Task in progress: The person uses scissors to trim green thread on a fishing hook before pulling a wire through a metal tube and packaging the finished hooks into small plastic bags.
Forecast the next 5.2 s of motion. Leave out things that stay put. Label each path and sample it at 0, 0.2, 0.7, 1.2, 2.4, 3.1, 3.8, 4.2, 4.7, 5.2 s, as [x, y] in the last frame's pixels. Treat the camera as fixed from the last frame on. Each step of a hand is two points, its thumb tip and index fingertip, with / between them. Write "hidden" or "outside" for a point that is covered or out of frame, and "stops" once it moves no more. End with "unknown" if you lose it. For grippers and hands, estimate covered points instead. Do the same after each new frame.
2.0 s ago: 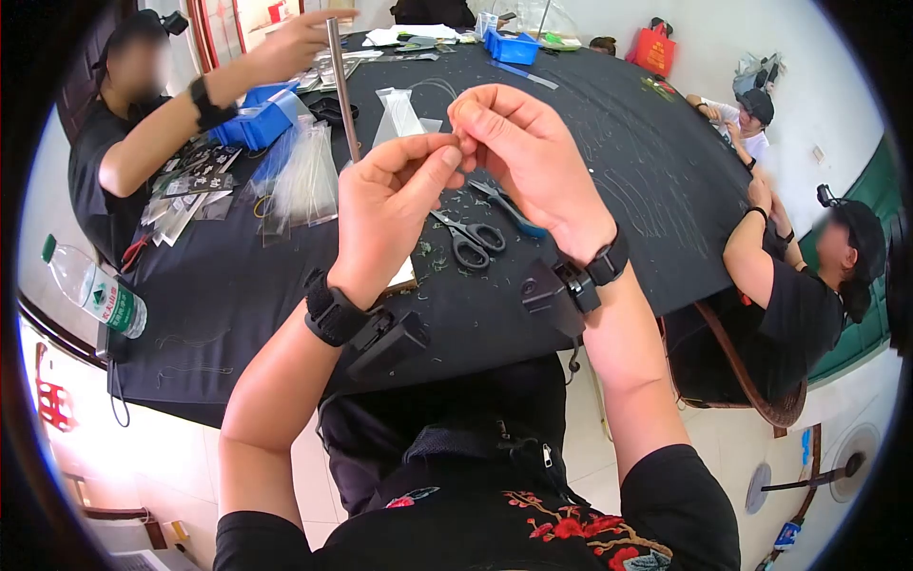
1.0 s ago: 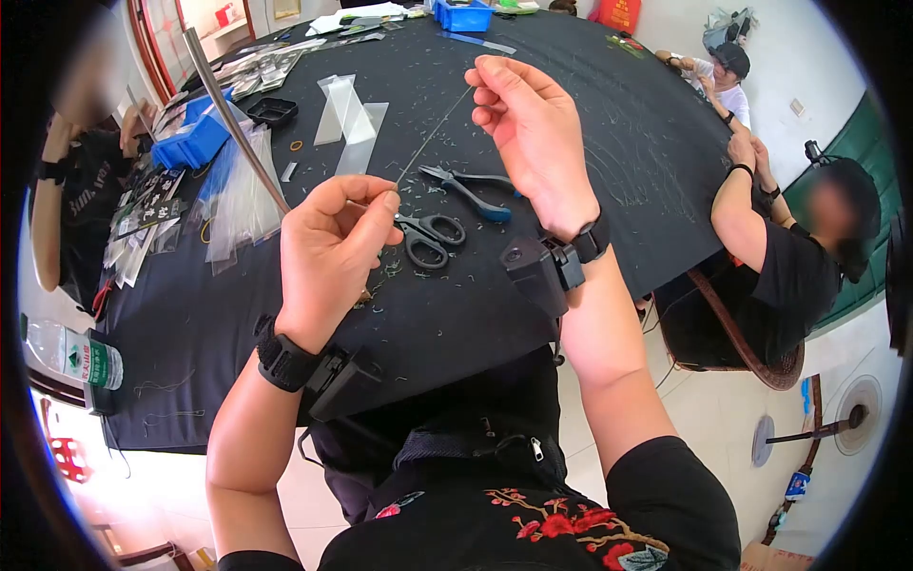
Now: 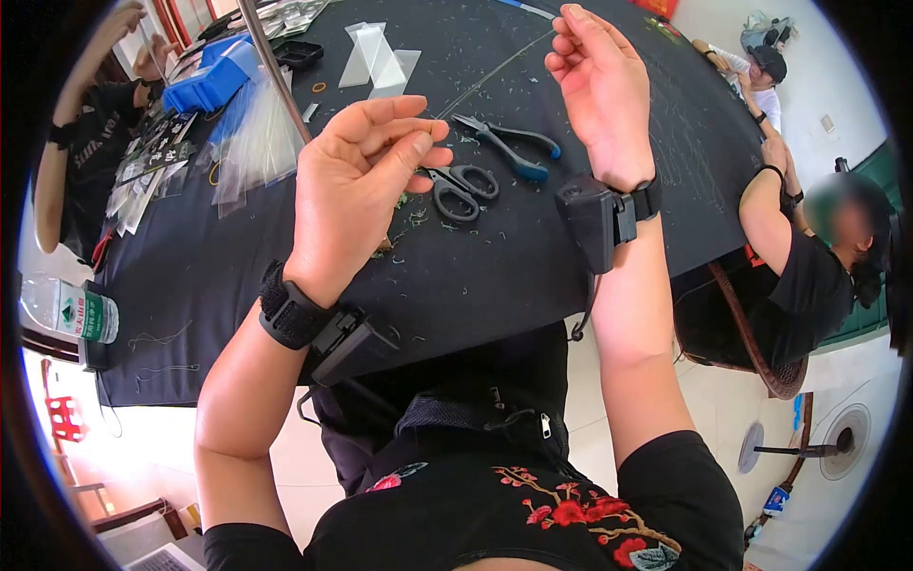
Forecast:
fishing hook with green thread: [492, 76] [493, 71] [416, 105] [411, 108] [426, 99] [412, 101] stops
left hand: [421, 134]/[420, 106] [419, 132]/[415, 98] [404, 131]/[402, 87] [396, 117]/[408, 65] [413, 128]/[381, 59] [400, 113]/[409, 105] [396, 114]/[405, 100] [398, 118]/[405, 102] [397, 116]/[402, 102] [393, 114]/[397, 105]
right hand: [578, 16]/[573, 13] [589, 14]/[582, 11] [433, 102]/[431, 92] [423, 110]/[417, 114] [437, 92]/[440, 96] [431, 107]/[445, 97] [441, 102]/[438, 92] [431, 115]/[436, 107] [429, 117]/[439, 110] [432, 105]/[438, 96]

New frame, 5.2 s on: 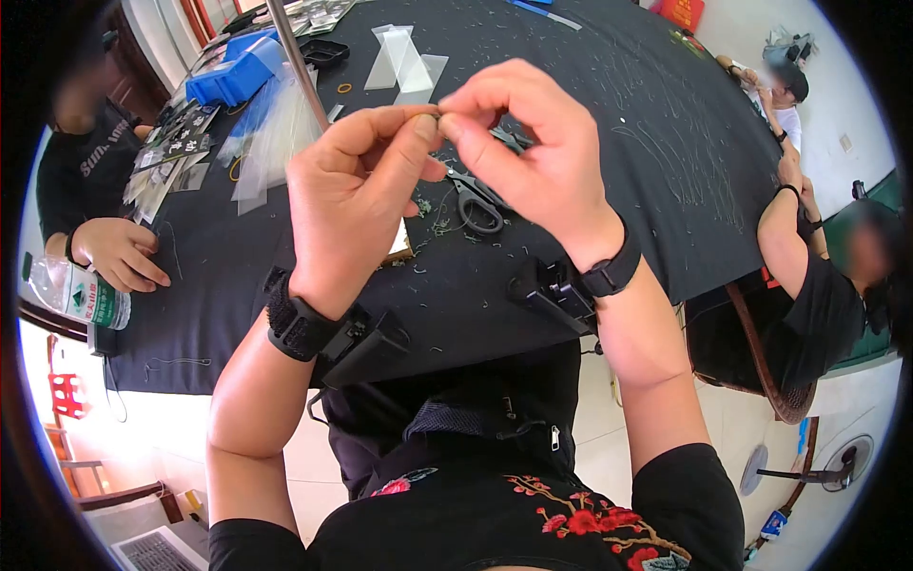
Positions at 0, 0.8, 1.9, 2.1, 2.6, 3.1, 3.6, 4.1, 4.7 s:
fishing hook with green thread: [438, 117] [443, 117] [450, 134] [446, 127] [441, 130] [450, 124] [435, 124] [442, 123] [456, 117]
right hand: [463, 118]/[469, 110] [481, 101]/[472, 97] [469, 119]/[449, 129] [473, 115]/[447, 123] [457, 140]/[448, 134] [469, 120]/[455, 121] [454, 139]/[443, 126] [460, 131]/[452, 124] [483, 104]/[472, 103]

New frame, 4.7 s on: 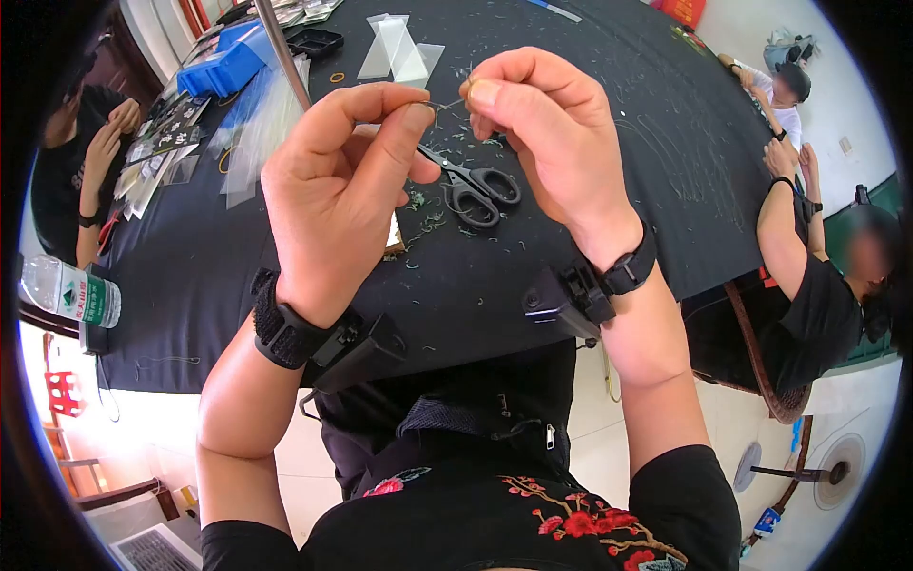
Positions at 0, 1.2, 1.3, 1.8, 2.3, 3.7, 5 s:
fishing hook with green thread: [451, 103] [448, 113] [447, 112] [449, 107] [438, 108] [445, 105] [432, 94]
left hand: [410, 116]/[413, 95] [421, 129]/[428, 108] [422, 126]/[426, 107] [421, 128]/[426, 107] [413, 124]/[410, 109] [415, 121]/[417, 99] [399, 119]/[402, 106]
right hand: [481, 89]/[469, 89] [481, 81]/[459, 91] [476, 86]/[452, 101] [490, 72]/[468, 79] [496, 81]/[480, 97] [484, 82]/[457, 98] [477, 91]/[456, 97]

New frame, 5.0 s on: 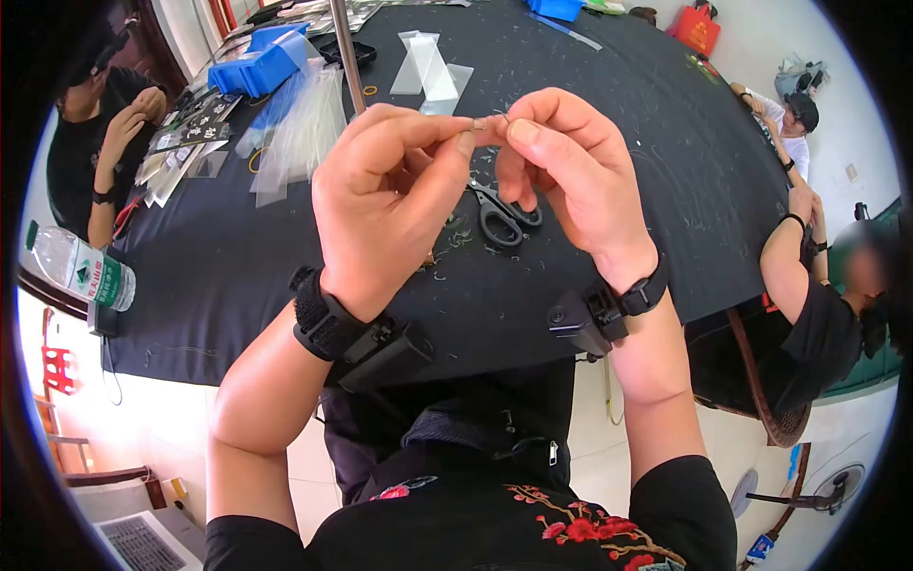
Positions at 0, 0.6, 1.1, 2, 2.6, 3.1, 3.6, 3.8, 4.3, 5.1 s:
fishing hook with green thread: [485, 123] [490, 132] [495, 144] [487, 138] [495, 145] [487, 134] [484, 136] [483, 139] [485, 135] [478, 132]
left hand: [452, 142]/[456, 130] [462, 141]/[469, 123] [469, 149]/[474, 135] [464, 148]/[472, 134] [458, 150]/[467, 137] [463, 145]/[467, 130] [457, 148]/[459, 125] [459, 143]/[468, 112] [465, 138]/[470, 126] [460, 137]/[470, 128]
right hand: [526, 125]/[506, 127] [518, 135]/[502, 133] [508, 145]/[492, 148] [509, 138]/[487, 140] [512, 125]/[485, 121] [509, 130]/[487, 127] [507, 140]/[482, 143] [505, 144]/[481, 150] [507, 137]/[484, 146] [500, 143]/[502, 124]

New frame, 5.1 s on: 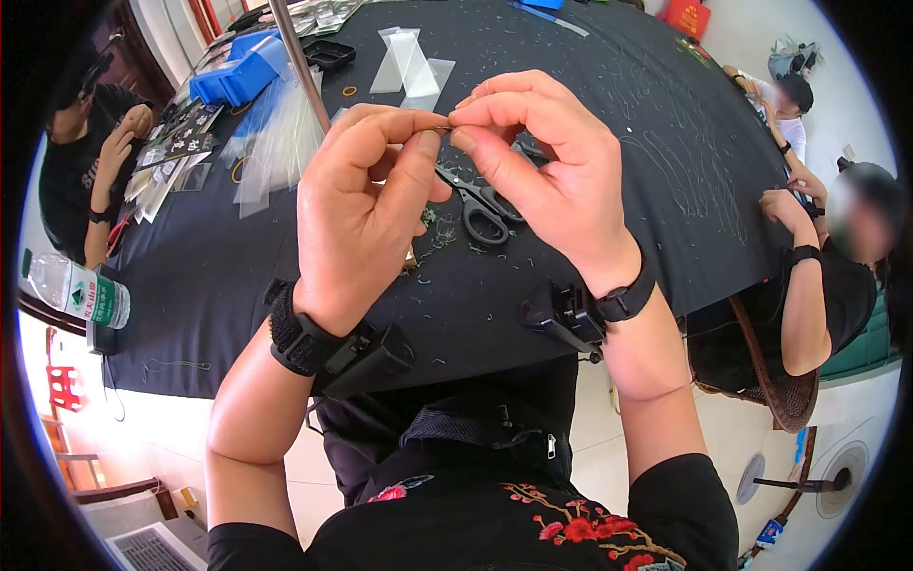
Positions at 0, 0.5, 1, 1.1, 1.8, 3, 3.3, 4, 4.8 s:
fishing hook with green thread: [444, 130] [441, 136] [456, 141] [456, 138] [453, 135] [449, 139] [456, 143] [448, 152] [442, 145]
left hand: [425, 137]/[436, 126] [434, 147]/[439, 136] [439, 150]/[443, 141] [438, 149]/[441, 141] [436, 145]/[443, 132] [430, 150]/[434, 142] [425, 151]/[431, 140] [428, 160]/[434, 160] [420, 145]/[431, 137]
right hand: [468, 140]/[468, 119] [461, 157]/[462, 130] [467, 149]/[473, 139] [476, 135]/[477, 129] [473, 151]/[482, 101] [468, 152]/[482, 98] [476, 157]/[479, 108] [466, 165]/[467, 138] [455, 169]/[462, 146]

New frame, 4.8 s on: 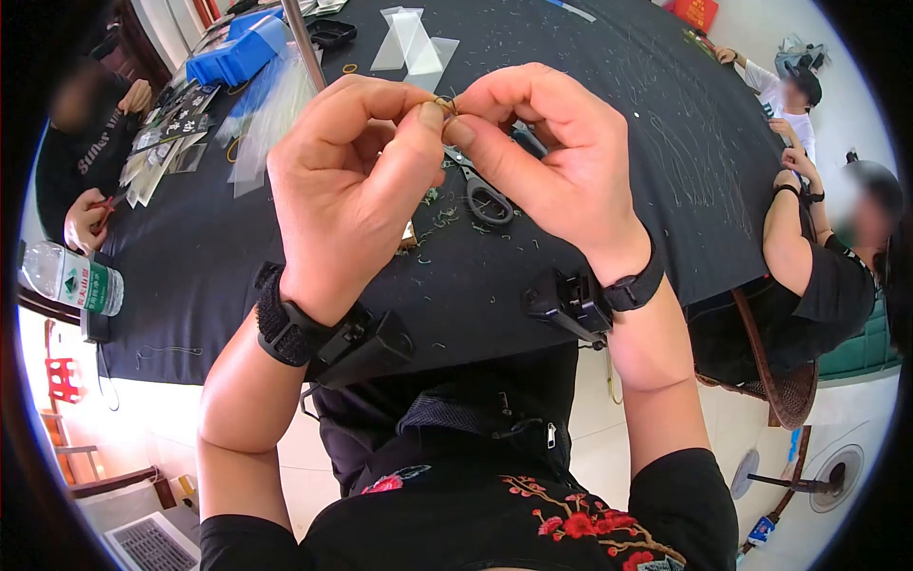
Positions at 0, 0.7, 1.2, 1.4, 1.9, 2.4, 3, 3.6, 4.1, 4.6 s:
fishing hook with green thread: [447, 108] [465, 101] [461, 102] [467, 108] [477, 119] [471, 97] [490, 86] [473, 111] [487, 103] [561, 160]
left hand: [423, 108]/[435, 100] [446, 106]/[455, 98] [443, 103]/[446, 93] [445, 107]/[450, 93] [452, 109]/[464, 97] [453, 112]/[447, 69] [465, 126]/[475, 110] [457, 124]/[463, 110] [456, 125]/[472, 118] [537, 284]/[537, 287]
right hand: [460, 135]/[468, 110] [477, 124]/[492, 113] [482, 121]/[470, 101] [487, 121]/[469, 107] [501, 117]/[468, 113] [490, 108]/[469, 99] [509, 83]/[485, 72] [491, 99]/[468, 90] [514, 78]/[493, 67] [583, 42]/[573, 35]

